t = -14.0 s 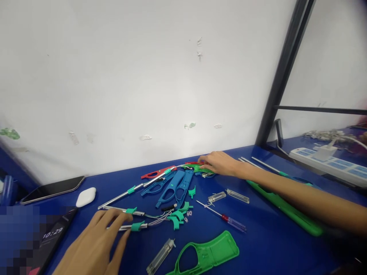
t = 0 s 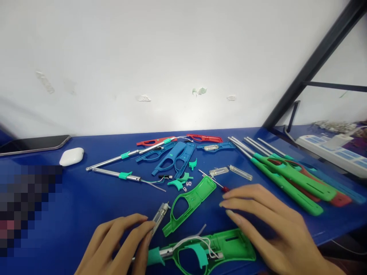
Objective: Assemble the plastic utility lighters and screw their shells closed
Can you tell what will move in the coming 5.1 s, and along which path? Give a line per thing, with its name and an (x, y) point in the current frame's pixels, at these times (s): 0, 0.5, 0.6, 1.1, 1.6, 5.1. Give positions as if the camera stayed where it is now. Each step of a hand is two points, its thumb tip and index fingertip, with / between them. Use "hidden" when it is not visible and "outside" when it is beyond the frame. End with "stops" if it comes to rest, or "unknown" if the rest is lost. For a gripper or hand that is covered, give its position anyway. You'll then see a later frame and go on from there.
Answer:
clear plastic fuel tank: (158, 220) (158, 220) (158, 220) (158, 220) (158, 212) (179, 204)
small metal clip: (185, 189) (185, 189) (185, 189) (185, 189) (185, 189) (203, 193)
right hand: (233, 213)/(223, 211) (213, 213)/(202, 212) (213, 206)/(202, 206) (190, 185)/(189, 186) (189, 186)/(186, 188) (200, 199)/(205, 194)

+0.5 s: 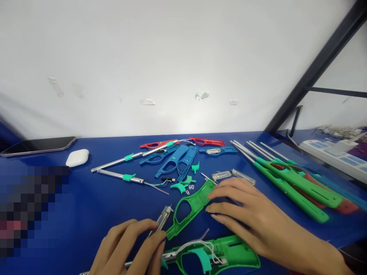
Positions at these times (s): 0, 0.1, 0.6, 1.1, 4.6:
clear plastic fuel tank: (162, 222) (162, 222) (162, 222) (161, 215) (184, 207)
small metal clip: (188, 192) (188, 192) (188, 192) (188, 192) (207, 197)
right hand: (217, 217)/(205, 215) (217, 210)/(206, 210) (193, 188)/(192, 189) (193, 190)/(190, 191) (205, 202)/(209, 197)

